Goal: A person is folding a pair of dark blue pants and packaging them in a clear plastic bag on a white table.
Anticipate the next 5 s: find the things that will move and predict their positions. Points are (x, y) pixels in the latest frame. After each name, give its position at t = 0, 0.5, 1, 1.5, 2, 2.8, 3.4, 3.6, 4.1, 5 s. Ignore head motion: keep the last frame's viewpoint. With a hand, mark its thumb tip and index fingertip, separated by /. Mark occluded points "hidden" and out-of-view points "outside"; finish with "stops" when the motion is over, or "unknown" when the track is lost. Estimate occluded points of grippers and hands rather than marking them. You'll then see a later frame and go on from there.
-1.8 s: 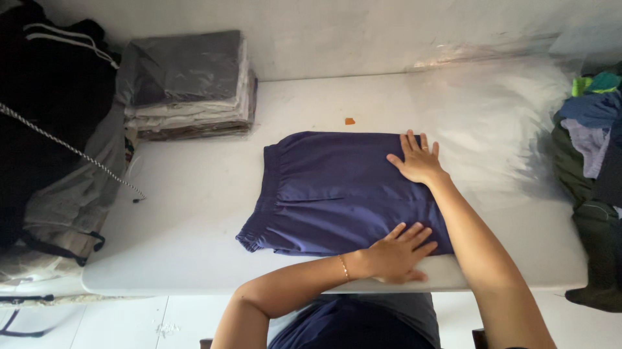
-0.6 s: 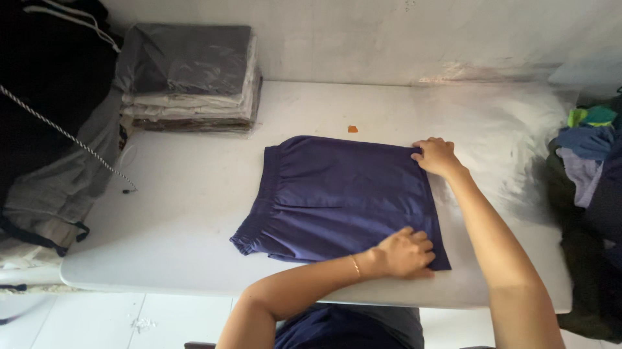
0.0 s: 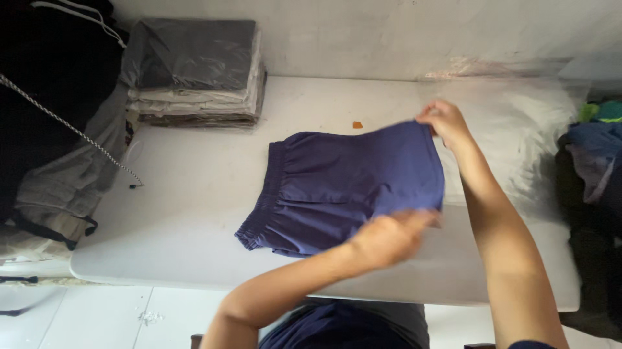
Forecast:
dark blue shorts: (348, 189) (305, 198) (303, 197) (341, 195) (352, 198) (348, 193) (344, 197) (347, 202) (344, 203) (342, 197)
left hand: (420, 237)/(434, 221) (254, 255)/(244, 238) (267, 245)/(239, 230) (279, 168)/(278, 157) (335, 196)/(331, 176) (286, 242)/(287, 240) (319, 235)/(322, 212) (336, 199)/(334, 176) (349, 196)/(347, 172) (280, 243)/(293, 228)
right hand: (416, 122)/(423, 117) (285, 122)/(283, 122) (306, 138)/(321, 138) (406, 186)/(425, 191) (391, 160)/(396, 161) (421, 230)/(421, 228) (390, 211)/(386, 198) (384, 168)/(382, 153) (366, 174)/(370, 160) (421, 234)/(413, 225)

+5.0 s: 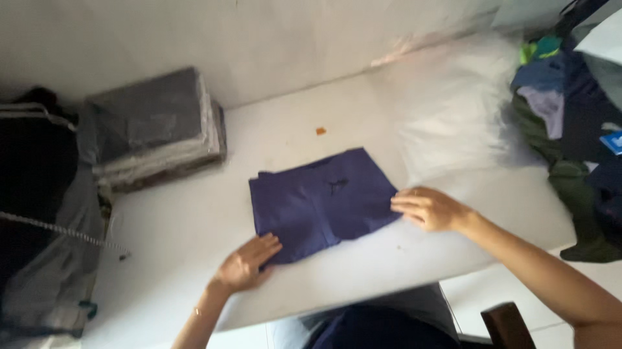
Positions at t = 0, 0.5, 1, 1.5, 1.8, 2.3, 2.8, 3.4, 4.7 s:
clear plastic bag: hidden hidden hidden hidden hidden (446, 111) (438, 107) (443, 113) (326, 190)
left hand: (273, 271)/(281, 252) (230, 225)/(244, 224) (272, 192)/(258, 191) (288, 211)/(281, 196) (324, 206)/(325, 186) (408, 170)/(405, 155) (444, 129)/(438, 116) (425, 132)/(426, 133) (340, 230)/(329, 201)
right hand: (404, 219)/(394, 213) (415, 177)/(405, 178) (397, 163)/(398, 158) (371, 188)/(371, 169) (396, 148)/(394, 127) (442, 134)/(446, 125) (446, 133)/(449, 125) (434, 135)/(434, 137) (381, 178)/(394, 162)

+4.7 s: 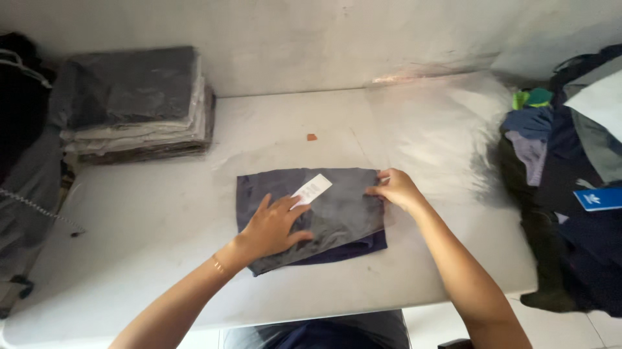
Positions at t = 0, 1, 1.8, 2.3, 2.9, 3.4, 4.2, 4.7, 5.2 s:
dark blue shorts: (313, 217) (313, 217) (321, 210) (359, 203) (351, 205) (347, 208) (350, 197) (409, 193) (382, 216)
clear plastic bag: (306, 199) (245, 198) (233, 212) (213, 231) (217, 227) (239, 221) (236, 226) (263, 206) (267, 197)
left hand: (313, 243)/(307, 211) (264, 227)/(256, 205) (286, 259)/(280, 240) (297, 247)/(296, 240) (318, 211)/(302, 208) (313, 190)/(325, 185) (302, 240)/(290, 226) (326, 223)/(330, 221) (308, 201)/(309, 198)
right hand: (364, 197)/(379, 182) (363, 196)/(366, 182) (370, 199)/(371, 185) (408, 188)/(427, 165) (381, 183)/(374, 175) (313, 236)/(340, 200) (357, 202)/(357, 196) (438, 200)/(435, 168) (388, 225)/(390, 197)

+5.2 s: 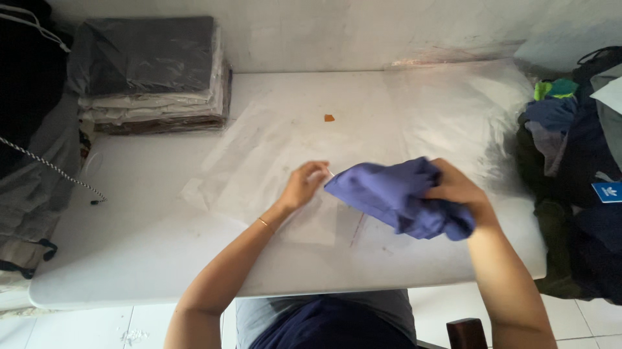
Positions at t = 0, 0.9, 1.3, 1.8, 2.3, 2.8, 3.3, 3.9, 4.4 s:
dark blue shorts: (403, 197) (325, 205) (323, 194) (326, 199) (317, 189) (319, 187) (315, 188) (313, 187) (306, 176)
clear plastic bag: (287, 174) (266, 168) (256, 169) (255, 168) (258, 168) (258, 169) (253, 171) stops
left hand: (328, 180)/(329, 178) (321, 171)/(321, 171) (307, 164)/(305, 164) (314, 170)/(312, 168) (296, 254)/(306, 254) (305, 242)/(305, 243) (306, 251)/(306, 251) (299, 248)/(300, 246) (298, 255)/(294, 255)
right hand: (409, 206)/(411, 179) (317, 212)/(316, 202) (348, 167)/(341, 157) (304, 187)/(313, 173) (322, 217)/(320, 196) (328, 233)/(321, 210) (336, 252)/(326, 213) (353, 260)/(322, 210) (325, 194)/(313, 181)

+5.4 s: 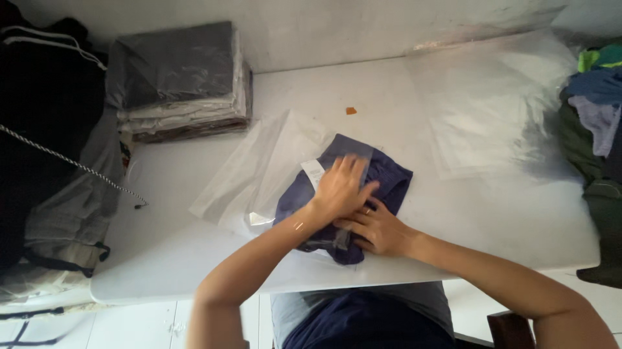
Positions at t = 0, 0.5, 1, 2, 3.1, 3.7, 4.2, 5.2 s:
dark blue shorts: (342, 199) (345, 201) (346, 199) (336, 194) (333, 194) (336, 171) (340, 161) (358, 173)
clear plastic bag: (284, 184) (284, 186) (322, 175) (313, 169) (331, 171) (338, 161) (342, 157) (358, 168)
left hand: (378, 190)/(365, 167) (367, 152)/(360, 150) (422, 178)/(418, 176) (389, 247)/(401, 223) (377, 196)/(371, 181) (395, 165)/(389, 148) (396, 184)/(377, 161) (311, 239)/(306, 245)
right hand: (352, 247)/(340, 229) (377, 239)/(349, 216) (357, 240)/(345, 220) (389, 181)/(390, 158) (410, 217)/(407, 209) (412, 218)/(409, 208) (375, 225)/(371, 195) (374, 252)/(377, 221)

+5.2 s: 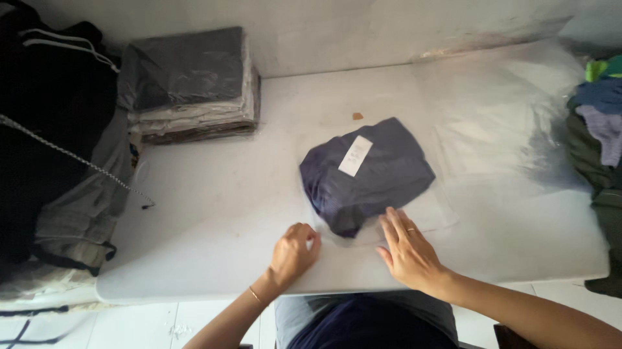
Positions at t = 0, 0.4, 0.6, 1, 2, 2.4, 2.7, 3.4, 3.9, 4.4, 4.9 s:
dark blue shorts: (364, 174) (361, 177) (360, 173) (345, 147) (351, 157) (372, 164) (367, 165) (357, 161) (358, 168) (359, 173) (355, 182)
clear plastic bag: (364, 170) (363, 172) (364, 173) (362, 172) (364, 179) (393, 189) (390, 194) (391, 194) (391, 202) stops
left hand: (316, 240)/(311, 246) (321, 249)/(338, 230) (324, 253)/(342, 233) (325, 251)/(341, 231) (346, 261)/(349, 238) (365, 276)/(373, 251) (382, 297)/(387, 265) (388, 312)/(398, 288) (293, 168)/(286, 186) (297, 180)/(279, 174) (295, 190)/(282, 200)
right hand: (379, 254)/(382, 224) (357, 240)/(343, 204) (340, 227)/(327, 203) (316, 183)/(308, 165) (304, 175)/(297, 158) (342, 200)/(334, 172) (337, 208)/(330, 177) (355, 214)/(349, 186) (343, 237)/(328, 205) (385, 245)/(365, 216) (457, 230)/(439, 207)

